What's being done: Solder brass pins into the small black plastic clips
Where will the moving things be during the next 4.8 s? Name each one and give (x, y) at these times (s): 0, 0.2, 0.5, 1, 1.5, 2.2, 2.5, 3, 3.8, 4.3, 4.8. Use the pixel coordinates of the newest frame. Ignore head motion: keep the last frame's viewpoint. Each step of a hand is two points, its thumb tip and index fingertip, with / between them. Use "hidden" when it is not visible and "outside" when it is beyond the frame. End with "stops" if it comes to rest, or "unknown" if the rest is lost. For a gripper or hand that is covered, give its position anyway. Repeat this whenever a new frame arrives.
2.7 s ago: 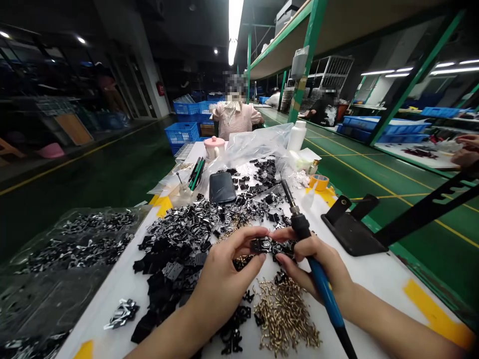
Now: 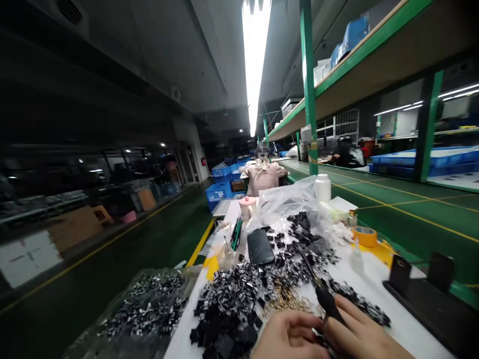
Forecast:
blue-handled soldering iron: (329, 307) (333, 311) (340, 319) (351, 331) (357, 335) (353, 334) (351, 333) (350, 337) (353, 337) (356, 338) (358, 335)
small black plastic clip: hidden hidden (315, 332) (313, 312) (316, 311) (317, 316) (317, 318) (320, 320) (319, 316) stops

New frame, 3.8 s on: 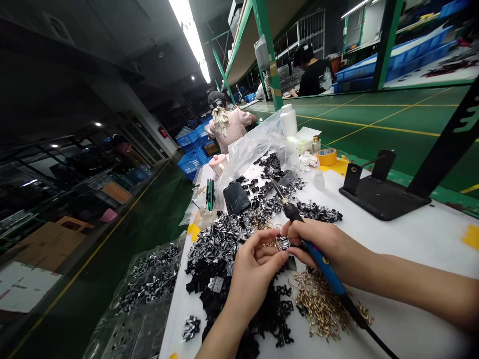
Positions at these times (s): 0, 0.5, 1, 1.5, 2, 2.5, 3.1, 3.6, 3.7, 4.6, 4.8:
blue-handled soldering iron: (310, 247) (312, 248) (313, 245) (313, 239) (312, 245) (316, 249) (315, 254) (320, 261) (318, 263) (307, 239) (309, 240)
small black plastic clip: (283, 242) (281, 242) (283, 241) (288, 237) (287, 241) (284, 246) (282, 244) (283, 254) (284, 255) (277, 250) (270, 251)
left hand: (288, 252)/(281, 236) (285, 248)/(278, 231) (284, 244)/(278, 232) (270, 256)/(274, 243) (287, 272)/(291, 252) (285, 256)/(282, 241) (288, 251)/(282, 238) (281, 249)/(275, 248) (282, 250)/(278, 248) (281, 262)/(285, 246) (271, 254)/(268, 244)
right hand: (296, 248)/(299, 251) (295, 246)/(299, 249) (296, 247)/(300, 248) (298, 242)/(302, 243) (298, 246)/(301, 247) (299, 247)/(301, 250) (301, 251)/(303, 263) (301, 260)/(304, 271) (302, 259)/(303, 271) (290, 248)/(300, 250) (292, 246)/(299, 250)

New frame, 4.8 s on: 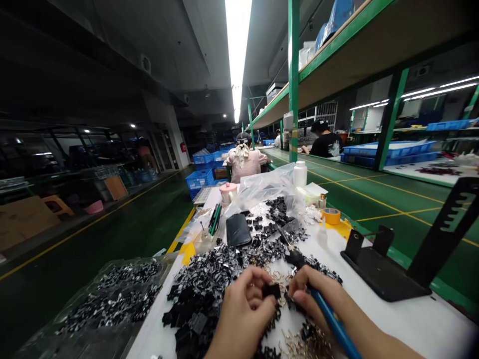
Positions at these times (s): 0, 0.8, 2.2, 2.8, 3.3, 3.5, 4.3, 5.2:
blue-handled soldering iron: (313, 291) (347, 302) (347, 291) (343, 293) (344, 294) (344, 294) (363, 285) (287, 309)
small black plastic clip: (272, 291) (253, 270) (253, 269) (253, 270) (253, 267) (253, 267) (248, 263) (253, 268)
left hand: (272, 295)/(271, 283) (257, 273)/(243, 269) (258, 276)/(240, 272) (258, 274)/(238, 274) (255, 272)/(235, 272) (255, 272)/(236, 272) (249, 265)/(236, 267) (248, 256)/(251, 260)
right hand: (295, 293)/(301, 300) (314, 288)/(305, 297) (318, 281)/(309, 286) (318, 283)/(309, 291) (317, 284)/(309, 292) (318, 285)/(309, 292) (336, 269)/(324, 267) (271, 310)/(276, 308)

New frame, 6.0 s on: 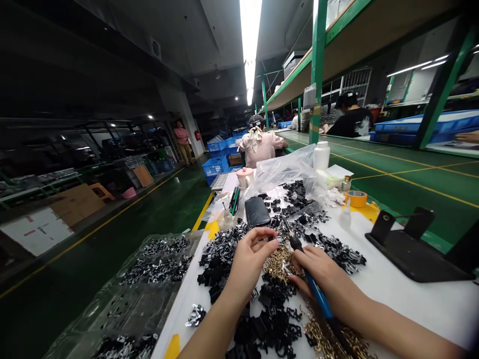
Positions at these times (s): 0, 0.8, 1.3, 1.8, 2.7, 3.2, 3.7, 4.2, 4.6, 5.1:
blue-handled soldering iron: (309, 276) (335, 272) (331, 268) (332, 266) (333, 265) (331, 264) (331, 265) (330, 272) (329, 278) (332, 282)
small black plastic clip: (278, 238) (304, 260) (303, 260) (302, 260) (303, 259) (303, 261) stops
left hand: (279, 240)/(277, 234) (304, 268)/(303, 251) (304, 268)/(306, 252) (303, 268)/(304, 253) (309, 268)/(304, 254) (310, 268)/(302, 256) (309, 269)/(301, 256) (302, 261)/(299, 257) (303, 265)/(303, 257) (301, 268)/(303, 256)
right hand: (296, 272)/(299, 275) (314, 267)/(322, 269) (312, 269)/(319, 273) (313, 267)/(320, 271) (317, 270)/(323, 267) (316, 272)/(324, 270) (315, 271)/(321, 269) (316, 273)/(319, 271) (317, 274)/(314, 276) (321, 279)/(318, 285)

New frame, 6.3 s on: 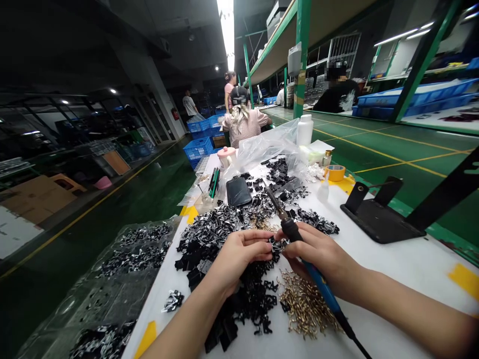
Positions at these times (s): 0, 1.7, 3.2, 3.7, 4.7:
blue-handled soldering iron: (307, 262) (304, 244) (336, 248) (347, 232) (343, 237)
small black plastic clip: (278, 245) (275, 244) (249, 224) (252, 225) (254, 228)
left hand: (274, 245)/(276, 235) (274, 253)/(279, 237) (249, 228)/(241, 224) (253, 229)/(239, 227) (255, 234)/(252, 223)
right hand: (292, 256)/(288, 262) (292, 254)/(288, 250) (309, 240)/(304, 255) (315, 224)/(309, 238) (313, 230)/(309, 242)

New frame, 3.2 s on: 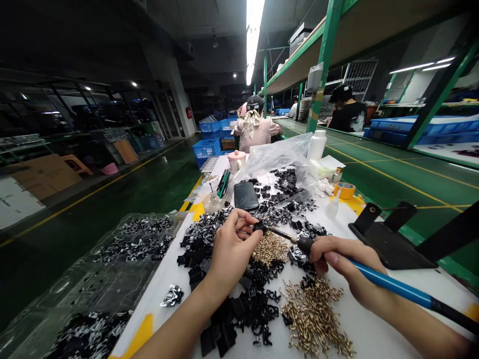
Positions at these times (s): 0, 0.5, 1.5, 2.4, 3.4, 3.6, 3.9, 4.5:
blue-handled soldering iron: (350, 263) (363, 250) (358, 253) (362, 248) (346, 263) (338, 268) (339, 267) (338, 258)
small black plastic clip: (260, 227) (263, 229) (264, 233) (267, 234) (281, 242) (284, 246) stops
left hand: (260, 231)/(252, 226) (264, 233)/(250, 230) (264, 238)/(262, 227) (269, 239)/(261, 230) (284, 247)/(271, 237) (287, 249)/(274, 240) (289, 253)/(276, 243) (289, 253)/(282, 239)
right hand: (322, 252)/(315, 267) (329, 237)/(321, 250) (326, 242)/(321, 254) (331, 237)/(324, 250) (320, 267)/(325, 272) (315, 269)/(316, 275) (316, 268)/(319, 273) (311, 255)/(315, 261)

